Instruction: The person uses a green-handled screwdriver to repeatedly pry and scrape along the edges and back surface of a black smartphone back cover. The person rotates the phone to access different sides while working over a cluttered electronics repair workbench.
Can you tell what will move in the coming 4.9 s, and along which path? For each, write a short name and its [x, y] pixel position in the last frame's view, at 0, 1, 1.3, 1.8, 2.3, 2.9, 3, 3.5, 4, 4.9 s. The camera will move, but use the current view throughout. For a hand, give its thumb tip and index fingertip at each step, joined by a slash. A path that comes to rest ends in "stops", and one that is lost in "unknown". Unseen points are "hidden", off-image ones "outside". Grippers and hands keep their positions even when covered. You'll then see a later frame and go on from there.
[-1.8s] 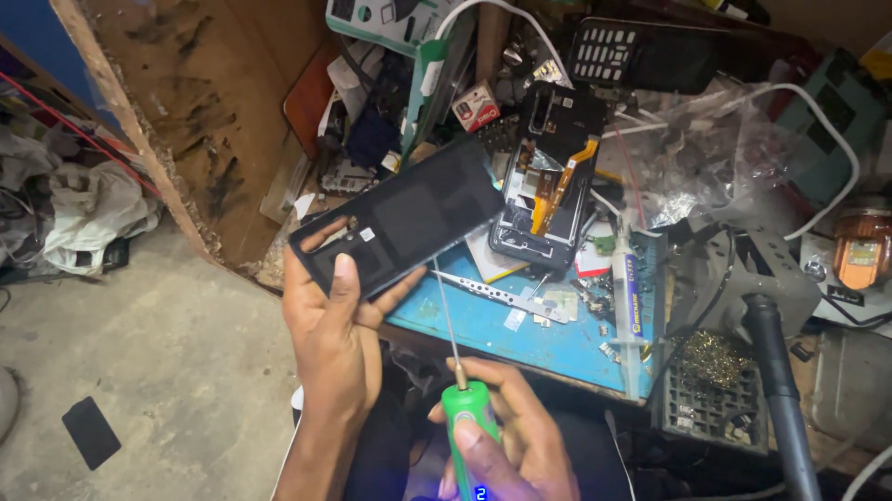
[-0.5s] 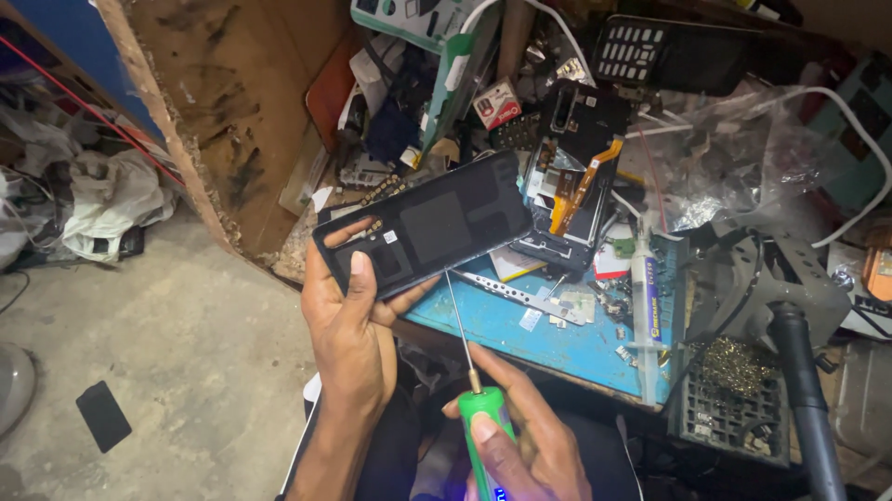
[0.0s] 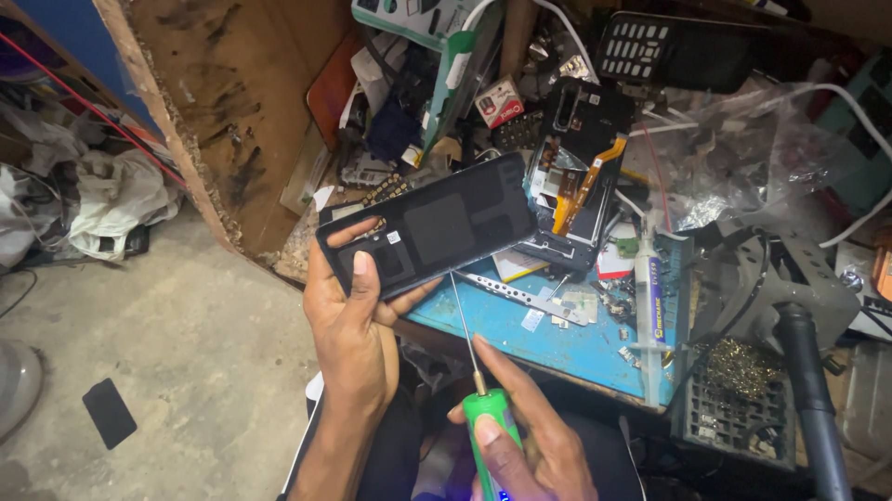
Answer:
green-handled screwdriver: [488, 420] [474, 432] [471, 433] [476, 432] [458, 441] [454, 444] [451, 444] [447, 447] [439, 450] [432, 456]
right hand: [480, 423]/[487, 349] [476, 432]/[450, 405] [473, 431]/[447, 407] [479, 435]/[453, 411] [459, 445]/[435, 422] [453, 444]/[429, 425] [452, 445]/[428, 426] [449, 449]/[424, 430] [440, 451]/[415, 433] [430, 450]/[406, 442]

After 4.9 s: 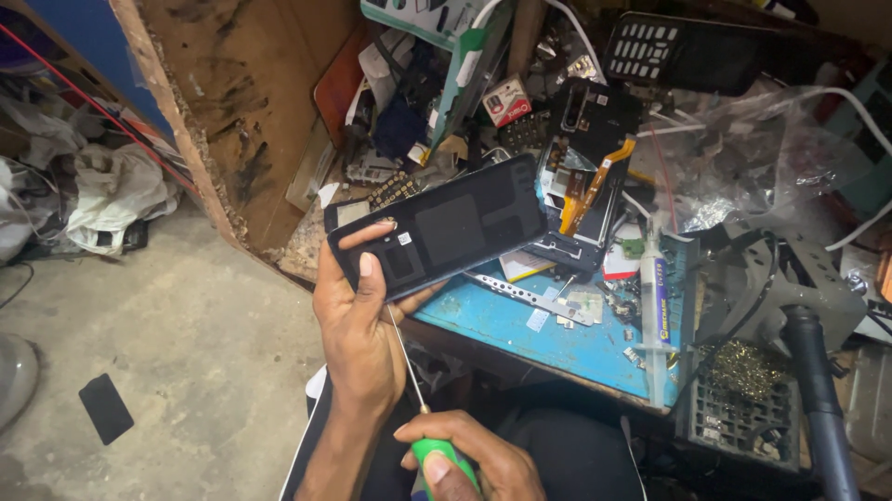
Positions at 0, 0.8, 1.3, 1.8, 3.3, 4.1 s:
green-handled screwdriver: [435, 454] [468, 437] stops
right hand: [433, 447]/[409, 440] [470, 438]/[444, 415] [462, 444]/[438, 420] [472, 437]/[447, 414] [465, 438]/[440, 417] [463, 433]/[444, 407]

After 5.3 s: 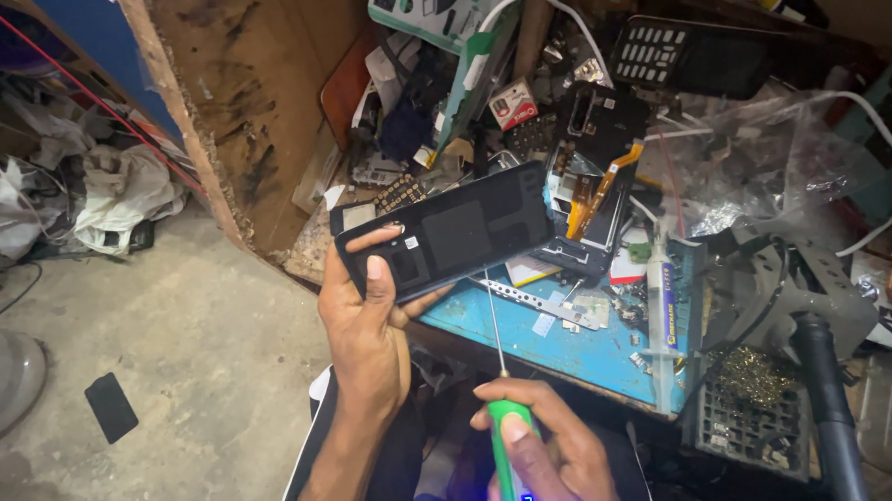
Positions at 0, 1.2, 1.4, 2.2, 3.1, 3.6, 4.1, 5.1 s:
green-handled screwdriver: [511, 423] [514, 425] [509, 427] [508, 430] [508, 432] [505, 432] [485, 437] [455, 449]
right hand: [508, 423]/[482, 393] [520, 427]/[490, 394] [517, 428]/[487, 395] [519, 434]/[490, 402] [520, 436]/[490, 403] [515, 437]/[489, 405] [488, 440]/[468, 418] [454, 452]/[431, 432]

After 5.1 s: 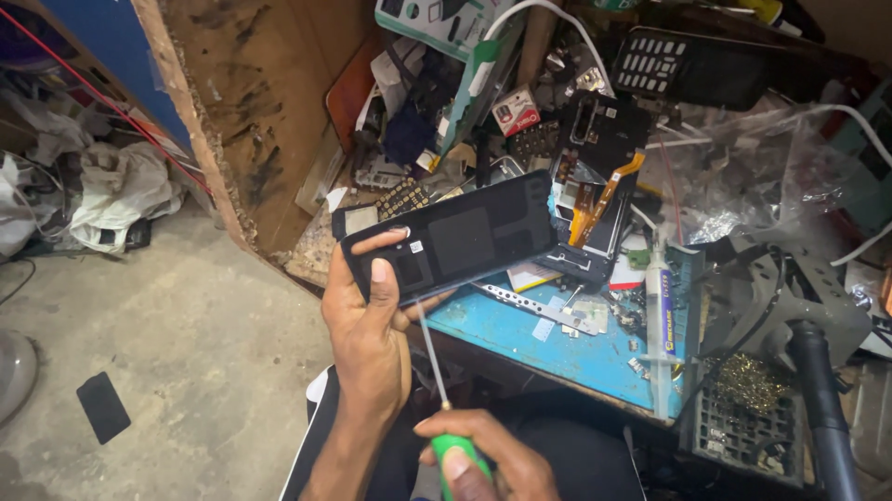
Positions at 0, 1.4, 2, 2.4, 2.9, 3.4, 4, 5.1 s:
green-handled screwdriver: [456, 451] [518, 425] [533, 419] [546, 414] [558, 410] [555, 412] [542, 420] [546, 420]
right hand: [455, 453]/[431, 433] [522, 430]/[496, 395] [540, 419]/[511, 385] [555, 409]/[521, 383] [569, 407]/[534, 378] [568, 414]/[539, 386] [551, 421]/[525, 394] [559, 422]/[531, 395]

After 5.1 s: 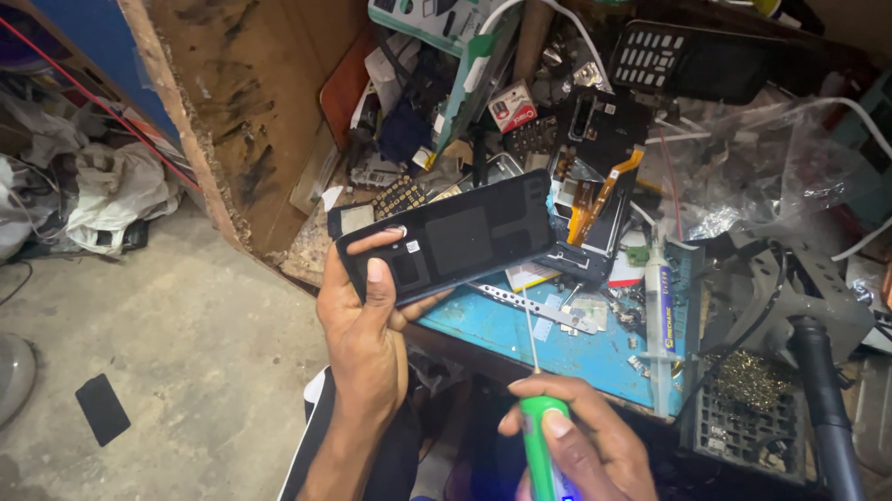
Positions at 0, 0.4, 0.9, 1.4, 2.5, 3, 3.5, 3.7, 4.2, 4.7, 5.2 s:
green-handled screwdriver: [545, 419] [547, 419] [535, 426] [530, 429] [511, 437] [505, 441] [500, 446] [499, 446] [485, 445] [509, 431] [514, 429]
right hand: [558, 421]/[530, 393] [559, 417]/[531, 390] [546, 428]/[520, 399] [541, 431]/[516, 404] [515, 435]/[493, 416] [514, 446]/[492, 423] [500, 449]/[482, 427] [496, 449]/[481, 426] [483, 446]/[466, 424] [510, 436]/[494, 407] [510, 424]/[494, 400]

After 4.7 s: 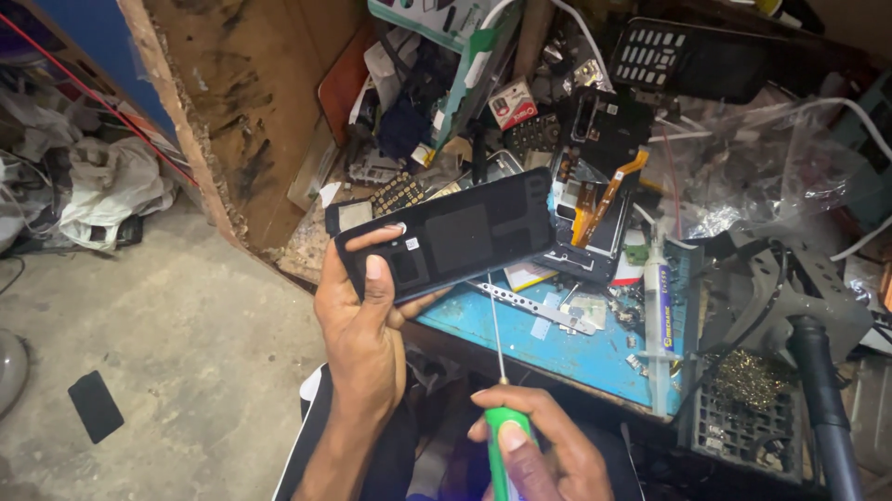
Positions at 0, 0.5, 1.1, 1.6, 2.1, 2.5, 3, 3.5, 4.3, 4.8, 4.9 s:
green-handled screwdriver: [509, 429] [514, 427] [531, 418] [550, 412] [558, 409] [553, 411] [553, 411] [556, 408] [559, 407] [543, 415] [534, 419]
right hand: [510, 434]/[494, 404] [510, 422]/[494, 397] [530, 410]/[513, 382] [559, 409]/[535, 382] [569, 409]/[538, 380] [564, 410]/[539, 382] [565, 409]/[539, 383] [569, 405]/[541, 379] [571, 407]/[538, 378] [550, 412]/[527, 387] [540, 415]/[518, 391]

